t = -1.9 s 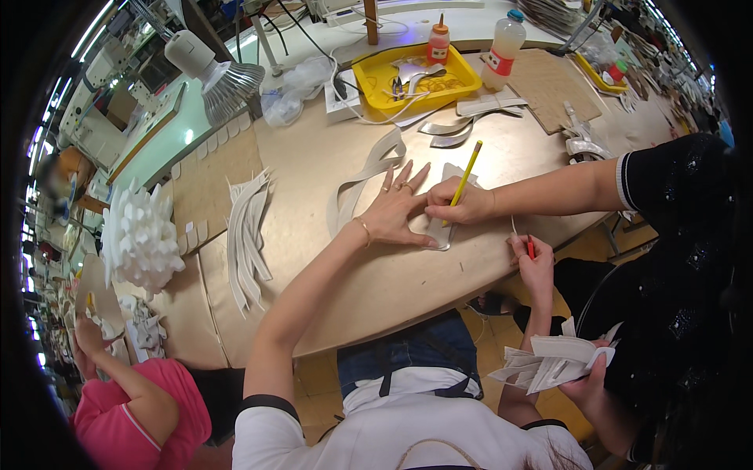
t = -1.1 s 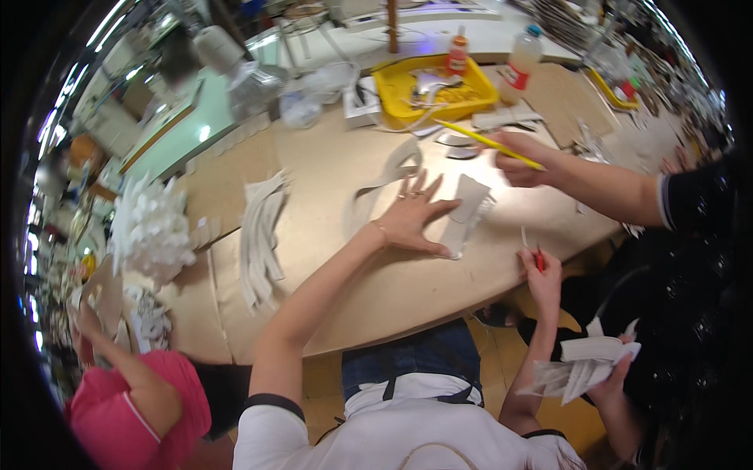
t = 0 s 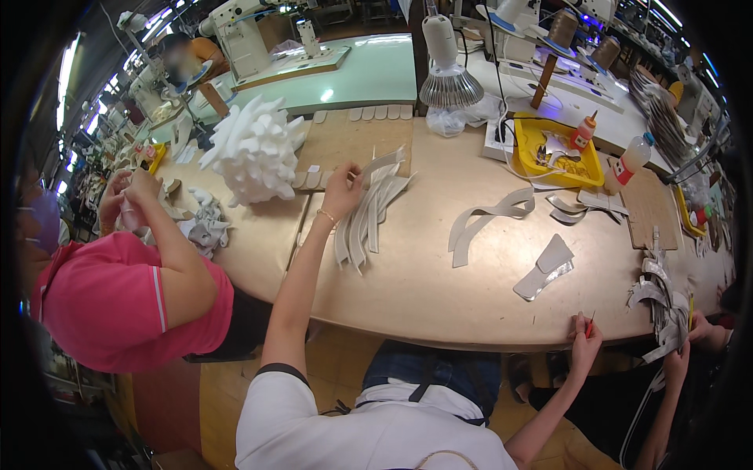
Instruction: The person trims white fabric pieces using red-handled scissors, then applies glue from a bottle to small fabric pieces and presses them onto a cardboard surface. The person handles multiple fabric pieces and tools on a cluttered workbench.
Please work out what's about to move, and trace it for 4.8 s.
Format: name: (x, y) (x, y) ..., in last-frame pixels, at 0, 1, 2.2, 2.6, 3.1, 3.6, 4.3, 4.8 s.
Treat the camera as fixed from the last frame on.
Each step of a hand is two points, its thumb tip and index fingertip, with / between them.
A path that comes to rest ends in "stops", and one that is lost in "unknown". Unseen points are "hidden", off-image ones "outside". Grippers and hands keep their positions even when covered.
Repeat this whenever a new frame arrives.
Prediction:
red-handled thread scissors: (589, 327) (588, 326) (567, 331) (572, 333) stops
single curved white fabric strip: (358, 184) (359, 180) (562, 271) (566, 275) (564, 277) (540, 300) stops
left hand: (360, 177)/(356, 174) (364, 172)/(368, 170) (594, 259)/(588, 255) (602, 253)/(592, 257) (595, 260)/(593, 248) (596, 263)/(600, 262) stops
right hand: (581, 314)/(575, 321) (580, 313)/(574, 318) (563, 319)/(556, 330) (568, 319)/(559, 333) stops

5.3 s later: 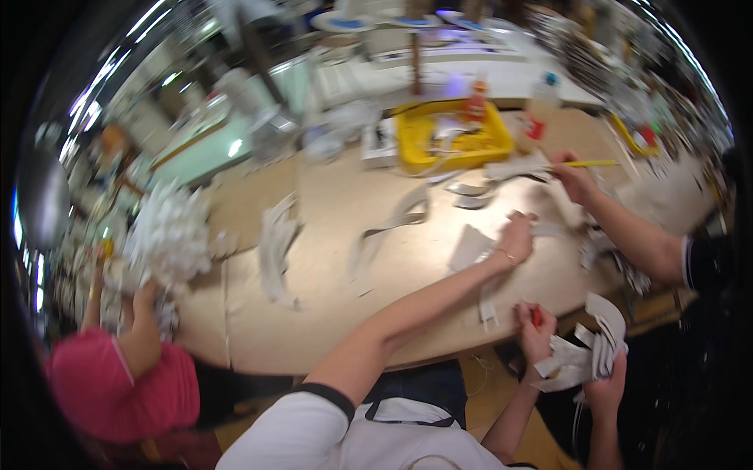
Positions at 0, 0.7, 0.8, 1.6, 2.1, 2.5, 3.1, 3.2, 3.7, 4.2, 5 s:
red-handled thread scissors: (537, 316) (544, 306) (545, 307) (544, 305) (542, 305) (530, 309) (523, 315) (521, 314) (518, 314) (520, 306) (526, 306)
bunch of curved white fabric strips: (275, 247) (275, 247) (282, 254) (280, 253) (283, 249) (434, 263) (521, 285) (519, 286) (523, 296) (513, 301) (437, 278)
single curved white fabric strip: (491, 288) (261, 270) (263, 267) hidden hidden hidden hidden hidden hidden hidden hidden
left hand: (527, 234)/(533, 217) (271, 243)/(268, 231) (267, 244)/(260, 234) (287, 251)/(269, 241) (289, 249)/(278, 243) (414, 285)/(408, 261) (510, 304)/(525, 277) (508, 304)/(523, 277) (511, 316)/(521, 287) (507, 257)/(516, 275) (420, 263)/(437, 249)

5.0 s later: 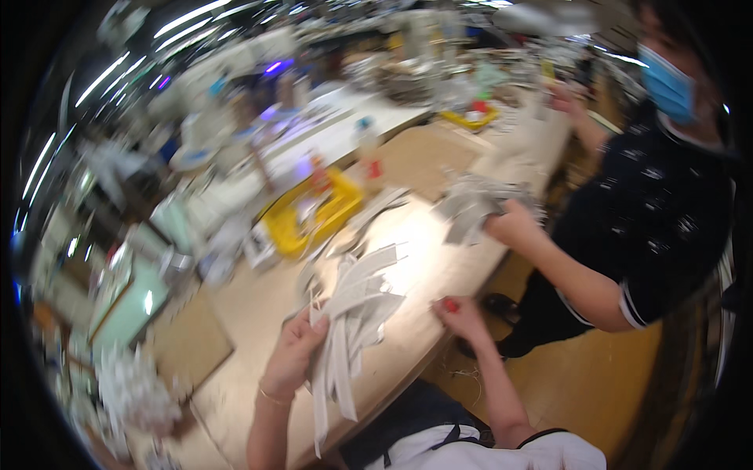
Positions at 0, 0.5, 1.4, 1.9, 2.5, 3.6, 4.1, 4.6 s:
red-handled thread scissors: (448, 304) (461, 297) (404, 374) (394, 371) (485, 356) (438, 378) (416, 383) (405, 383)
bunch of curved white fabric strips: (345, 323) (201, 355) (214, 358) stops
small tapered white fabric piece: (367, 287) (367, 287) (376, 286) (294, 315) (379, 333) hidden (335, 376) (335, 373)
crossed wavy beige fabric straps: (298, 316) (298, 316) (298, 316) (302, 312) (376, 331) (387, 316) stops
thin white trimming strip: hidden hidden hidden hidden (452, 353) (405, 383) (384, 388) (375, 387)
left hand: (325, 319)/(334, 303) (187, 349)/(193, 346) (381, 289)/(370, 276) (291, 317)/(283, 313) (366, 340)/(362, 342) (372, 394)/(341, 369) (335, 391)/(329, 380) (340, 384)/(336, 374)
right hand: (434, 304)/(442, 311) (445, 298)/(447, 303) (408, 373)/(402, 368) (407, 370)/(403, 368) (474, 366)/(465, 362) (430, 389)/(419, 384) (417, 393)/(405, 387) (405, 391)/(397, 387)

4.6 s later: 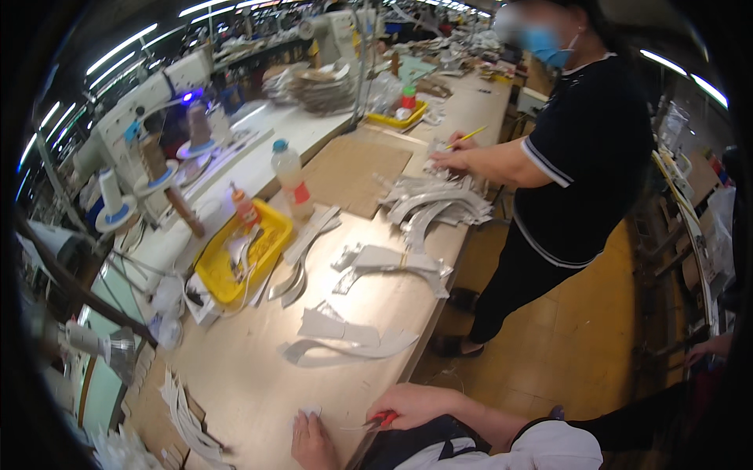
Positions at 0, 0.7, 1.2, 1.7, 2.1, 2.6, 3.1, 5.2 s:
red-handled thread scissors: (381, 419) (354, 450) outside (236, 367) (244, 357) stops
glue bottle with blue cap and red label: (292, 181) (292, 181) (292, 181) (292, 181) (292, 174) (309, 170) (284, 173) hidden
brown cardboard sheet: (355, 173) (355, 173) (355, 173) (355, 173) (355, 173) (355, 173) (355, 173) (401, 163)
thin white trimming strip: (352, 428) (337, 460) outside hidden hidden hidden hidden hidden
left hand: (319, 425)/(310, 416) (341, 465)/(337, 456) outside outside (364, 425)/(323, 403) (370, 426)/(335, 408) (369, 427)/(334, 411) (319, 421)/(317, 402)
right hand: (384, 426)/(375, 422) (367, 454)/(347, 456) outside (255, 369)/(241, 353) (287, 195)/(279, 184) (313, 164)/(301, 157) (285, 172)/(275, 165) (457, 89)/(452, 87)

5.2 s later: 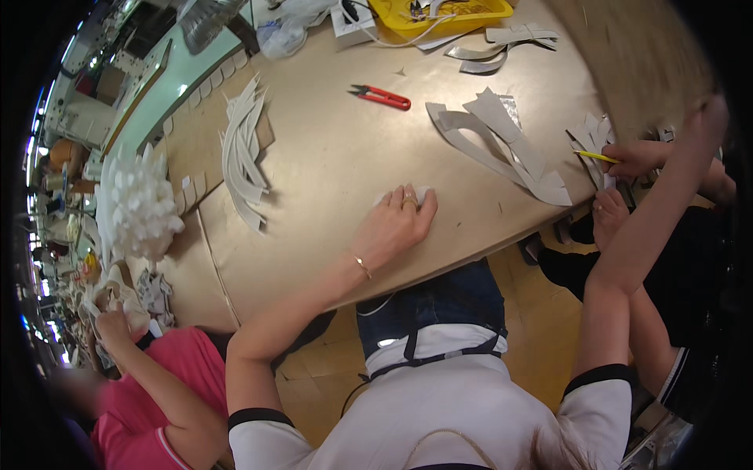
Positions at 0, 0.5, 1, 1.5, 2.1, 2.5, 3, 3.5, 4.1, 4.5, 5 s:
glue bottle with blue cap and red label: hidden outside outside outside outside outside (555, 156) (497, 158) (504, 155) (486, 162) (479, 192)
brown cardboard sheet: (641, 65) (417, 211) (390, 211) stops
small tapered white fabric piece: (406, 197) (229, 281) (397, 245) (433, 232) (437, 239) (441, 233) (442, 224) stops
crossed wavy beige fabric straps: (494, 156) (494, 156) (494, 156) (534, 130) (465, 116) stops
flared beige and silver fabric pieces: (504, 127) (504, 127) (504, 127) (526, 101) (513, 103) stops
left hand: (405, 215)/(419, 193) (242, 297)/(227, 296) (413, 287)/(409, 247) (437, 262)/(430, 223) (436, 250)/(434, 220) (439, 241)/(434, 214) (435, 230)/(434, 204) (436, 225)/(434, 197) (399, 209)/(402, 193) (428, 220)/(429, 206) (428, 219)/(430, 203)

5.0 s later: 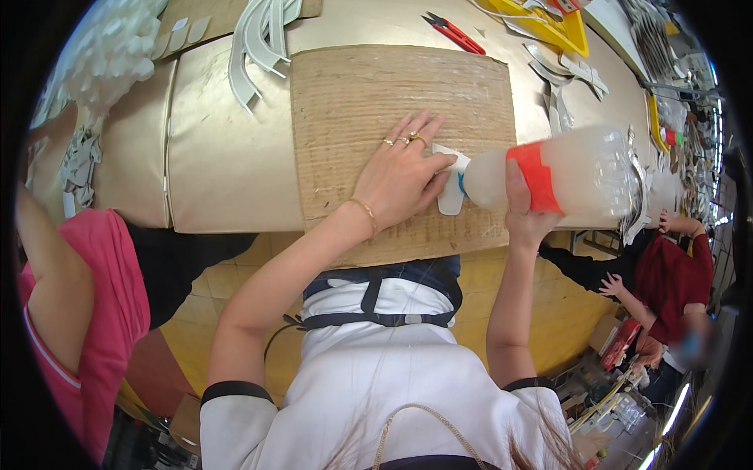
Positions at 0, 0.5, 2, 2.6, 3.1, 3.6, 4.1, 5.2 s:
glue bottle with blue cap and red label: (544, 176) (546, 178) (543, 209) (539, 198) (543, 165) (602, 114) (653, 83) (615, 57)
small tapered white fabric piece: (451, 180) (452, 179) (454, 179) (448, 185) (394, 153) (386, 150) (381, 153) (415, 130)
left hand: (441, 174)/(451, 160) (442, 173)/(451, 158) (441, 164)/(449, 142) (429, 170)/(430, 160) (380, 129)/(381, 119) (370, 136)/(371, 113) (363, 141)/(363, 119) (403, 138)/(408, 104)
right hand: (505, 161)/(538, 151) (511, 160)/(551, 152) (527, 193)/(553, 177) (559, 189)/(544, 168) (553, 126)/(522, 124) (581, 107)/(579, 89) (652, 98)/(643, 76) (610, 51)/(612, 46)

